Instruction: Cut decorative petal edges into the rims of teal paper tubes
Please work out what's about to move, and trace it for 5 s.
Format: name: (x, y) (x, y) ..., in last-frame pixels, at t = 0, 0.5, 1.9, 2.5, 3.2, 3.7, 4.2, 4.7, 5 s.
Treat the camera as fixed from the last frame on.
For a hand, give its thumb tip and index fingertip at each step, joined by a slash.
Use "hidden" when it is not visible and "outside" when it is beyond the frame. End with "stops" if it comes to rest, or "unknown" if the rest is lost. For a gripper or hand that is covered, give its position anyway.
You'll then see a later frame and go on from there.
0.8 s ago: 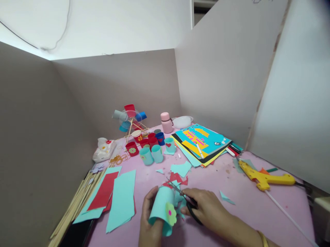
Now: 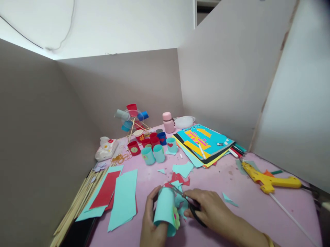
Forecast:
black-handled scissors: (188, 201) (187, 202) (189, 202) (190, 206) (190, 205) (190, 205) (191, 204) (193, 202) (196, 201)
left hand: (167, 205)/(162, 188) (166, 204)/(163, 188) (167, 204)/(163, 188) (166, 206)/(163, 188) (166, 208)/(159, 186) (157, 203)/(157, 186) (164, 209)/(162, 187) (163, 209)/(160, 186) (161, 206)/(157, 185)
right hand: (185, 216)/(184, 207) (187, 214)/(187, 209) (189, 211)/(188, 208) (186, 222)/(185, 217) (185, 221)/(182, 217) (188, 220)/(180, 217) (191, 217)/(184, 213) (189, 214)/(183, 207) (189, 209)/(186, 204)

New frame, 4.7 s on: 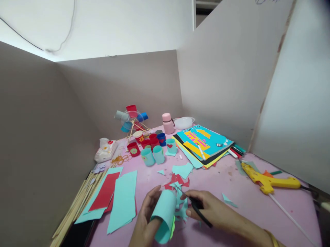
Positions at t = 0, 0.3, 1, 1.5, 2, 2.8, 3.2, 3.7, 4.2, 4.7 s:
teal paper tube with green flower: (164, 215) (162, 212) (168, 215) (168, 216) (169, 216) (170, 218) (170, 217) (161, 210) (163, 206) (161, 205)
left hand: (162, 211)/(160, 188) (161, 208)/(157, 187) (167, 214)/(164, 189) (166, 214)/(162, 188) (167, 219)/(163, 189) (168, 222)/(164, 190) (167, 223)/(164, 190) (159, 202)/(155, 185) (160, 199)/(156, 187) (158, 199)/(154, 189)
right hand: (189, 215)/(183, 208) (189, 210)/(186, 205) (189, 222)/(187, 216) (187, 217)/(189, 215) (188, 219)/(187, 212) (187, 219)/(189, 215) (188, 218)/(186, 214) (187, 207)/(186, 202) (186, 211)/(183, 210) (180, 209)/(182, 207)

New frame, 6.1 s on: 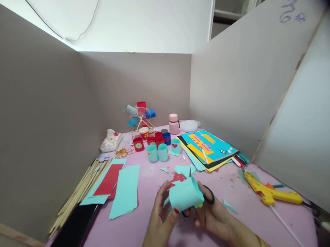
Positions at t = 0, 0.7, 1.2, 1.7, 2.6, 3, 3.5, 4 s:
teal paper tube with green flower: (185, 195) (166, 201) (149, 166) (152, 170) stops
black-handled scissors: (200, 191) (191, 196) (192, 190) (186, 193) (201, 184) (213, 174) (247, 170) (255, 168)
pile of teal and red paper scraps: (182, 206) (182, 206) (182, 206) (182, 206) (182, 206) (182, 206) (183, 203) (180, 200)
left hand: (176, 208)/(168, 184) (175, 207)/(159, 184) (154, 170)/(135, 161) (183, 199)/(169, 183) (171, 207)/(172, 206) outside (208, 232)/(211, 207) (211, 213)/(208, 193)
right hand: (195, 182)/(181, 195) (184, 196)/(180, 193) (188, 187)/(181, 193) (193, 207)/(181, 187) (197, 186)/(198, 176) (205, 175)/(208, 168) (240, 162)/(242, 160) (247, 161)/(248, 159)

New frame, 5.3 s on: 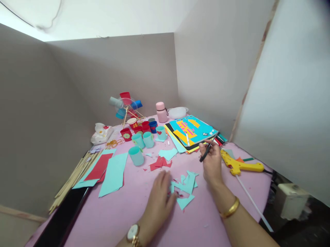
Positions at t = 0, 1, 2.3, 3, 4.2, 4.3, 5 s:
black-handled scissors: (207, 150) (205, 149) (203, 152) (200, 152) (196, 152) (195, 153) (199, 154)
pile of teal and red paper scraps: (185, 189) (194, 188) stops
left hand: (175, 191)/(172, 173) (161, 159)/(159, 153) (164, 175)/(151, 164) (158, 190)/(150, 176) (169, 189)/(160, 175) (179, 190)/(168, 173) (193, 204)/(180, 182)
right hand: (201, 144)/(205, 142) (198, 145)/(201, 143) (196, 147)/(199, 145) (192, 149)/(196, 145) (188, 150)/(191, 146) (187, 151)/(191, 147) (191, 149)/(195, 146)

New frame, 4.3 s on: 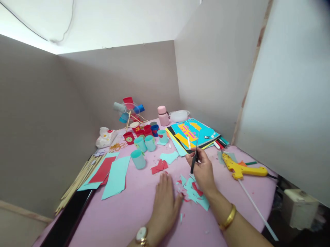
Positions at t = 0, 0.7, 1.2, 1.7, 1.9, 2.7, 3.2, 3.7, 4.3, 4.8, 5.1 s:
teal paper tube with green flower: (138, 159) (138, 159) (138, 159) (138, 159) (138, 159) (138, 159) (142, 161) (149, 193) (153, 195) (151, 211) (151, 213)
black-handled scissors: (195, 157) (198, 158) (202, 155) (206, 153) (205, 155) (174, 179) (173, 179) (166, 187) (166, 179) stops
pile of teal and red paper scraps: (194, 192) (196, 192) (198, 186) (193, 170) (192, 174) stops
left hand: (180, 194)/(169, 177) (194, 209)/(181, 186) (205, 203)/(193, 171) (194, 182)/(189, 161) (195, 191)/(188, 168) (134, 175)/(133, 165) (134, 164)/(138, 163) (135, 189)/(143, 173) (145, 189)/(147, 192) (146, 196)/(147, 205) (148, 201)/(148, 206)
right hand: (187, 155)/(191, 150) (191, 153)/(195, 149) (195, 150)/(199, 147) (199, 148)/(203, 146) (198, 148)/(201, 146) (168, 184)/(167, 175) (165, 184)/(166, 174) (162, 186)/(161, 178) (141, 200)/(149, 175) (146, 194)/(149, 200) (144, 198)/(148, 202)

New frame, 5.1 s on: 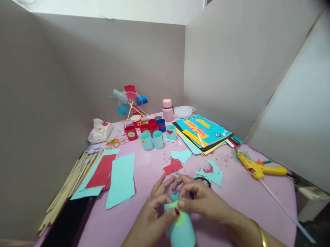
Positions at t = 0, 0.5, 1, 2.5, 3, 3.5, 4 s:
teal paper tube with green flower: (180, 222) (181, 227) (182, 229) (179, 185) (177, 187) (175, 204) (177, 213)
left hand: (179, 209)/(175, 214) (179, 210)/(178, 218) (176, 211)/(177, 213) (177, 213)/(164, 173) (175, 201)/(161, 173) (178, 209)/(177, 198) (170, 199)/(170, 210)
right hand: (177, 206)/(179, 209) (182, 206)/(181, 217) (179, 209)/(183, 218) (187, 177)/(186, 176) (182, 182)/(181, 184) (177, 204)/(178, 208) (181, 199)/(177, 201)

